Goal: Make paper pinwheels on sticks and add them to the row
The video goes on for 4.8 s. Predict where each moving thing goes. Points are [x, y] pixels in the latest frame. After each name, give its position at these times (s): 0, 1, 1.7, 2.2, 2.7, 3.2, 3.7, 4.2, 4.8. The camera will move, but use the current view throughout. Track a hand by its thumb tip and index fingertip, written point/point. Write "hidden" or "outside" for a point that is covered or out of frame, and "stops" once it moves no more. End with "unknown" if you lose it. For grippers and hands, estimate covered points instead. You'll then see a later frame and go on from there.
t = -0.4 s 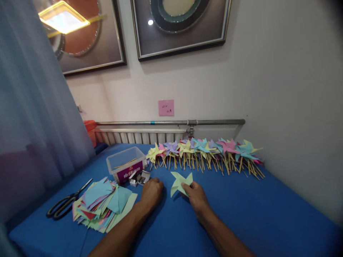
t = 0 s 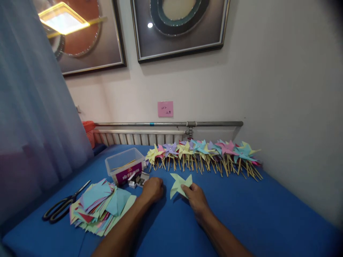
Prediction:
left hand: [160, 187]/[161, 188] [162, 194]/[165, 197] [163, 194]/[163, 196] [164, 194]/[165, 196] [164, 194]/[167, 197] [165, 194]/[168, 197] [164, 193]/[165, 196] [164, 184]/[166, 185] [175, 188]/[176, 189]

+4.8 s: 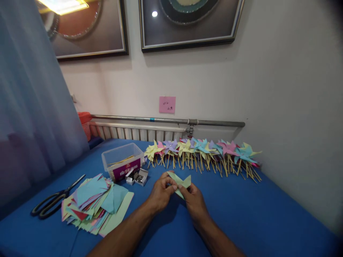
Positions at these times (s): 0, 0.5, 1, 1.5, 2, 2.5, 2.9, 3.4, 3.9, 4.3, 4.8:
left hand: [175, 187]/[176, 188] [174, 186]/[174, 189] [173, 185]/[174, 188] [173, 185]/[173, 187] [173, 186]/[173, 186] [174, 185]/[173, 181] [174, 179]/[170, 184] [179, 188]/[173, 187] [179, 189]/[175, 189] [176, 189]/[173, 189] [177, 186]/[172, 188]

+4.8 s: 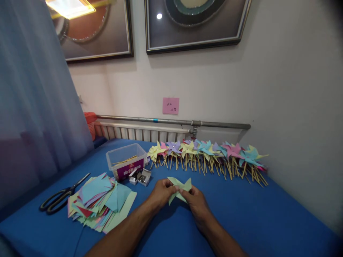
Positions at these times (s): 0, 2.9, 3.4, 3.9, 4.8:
light green paper pinwheel: [179, 188] [178, 190] [178, 190] [184, 185] [187, 182]
thin wooden stick: hidden hidden hidden [161, 167] [171, 178]
right hand: [178, 187]/[177, 184] [178, 187]/[176, 185] [178, 188]/[176, 184] [184, 184]/[184, 182] [185, 182]/[188, 181]

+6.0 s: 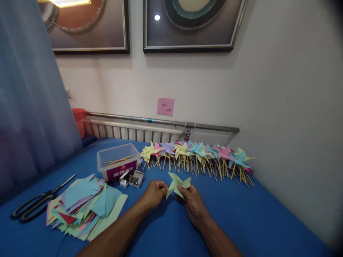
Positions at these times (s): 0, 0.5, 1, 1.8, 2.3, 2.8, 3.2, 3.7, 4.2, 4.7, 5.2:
light green paper pinwheel: [177, 186] [177, 187] [178, 187] [178, 187] [178, 188] [178, 188] [178, 188] [178, 187] [179, 187] [175, 183] [170, 173]
small metal thumbtack: hidden hidden hidden hidden hidden hidden hidden hidden hidden [175, 183] [169, 173]
left hand: [169, 190]/[168, 192] [169, 193]/[169, 193] [171, 193]/[170, 193] [171, 193]/[169, 194] [169, 195]/[170, 195] [170, 194]/[170, 195] [170, 195]/[170, 195] [171, 194]/[170, 195] [170, 194]/[170, 195] [170, 192]/[169, 192] [167, 183]/[163, 182]

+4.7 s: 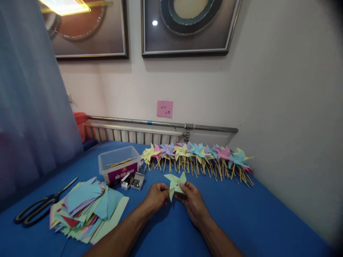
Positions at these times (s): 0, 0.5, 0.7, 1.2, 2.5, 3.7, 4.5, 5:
light green paper pinwheel: [176, 184] [170, 174] [176, 177] [180, 181] [184, 172] [185, 170] [183, 168] [183, 168]
thin wooden stick: hidden [161, 191] [166, 194] [170, 198] [178, 189] [180, 186] [178, 183] [178, 182]
small metal thumbtack: [176, 184] [170, 174] [175, 177] [179, 180] [184, 172] [185, 170] stops
left hand: [171, 193]/[170, 193] [168, 184]/[164, 183] [172, 187]/[168, 187] [175, 192]/[171, 191] [177, 194]/[174, 198] [181, 195]/[178, 200] [178, 192]/[176, 198] [179, 192]/[176, 197]
right hand: [179, 182]/[181, 185] [180, 183]/[176, 186] [177, 185]/[174, 187] [176, 187]/[176, 187] [176, 185]/[173, 194] [173, 189]/[175, 197] [171, 189]/[170, 195] [172, 190]/[170, 194]

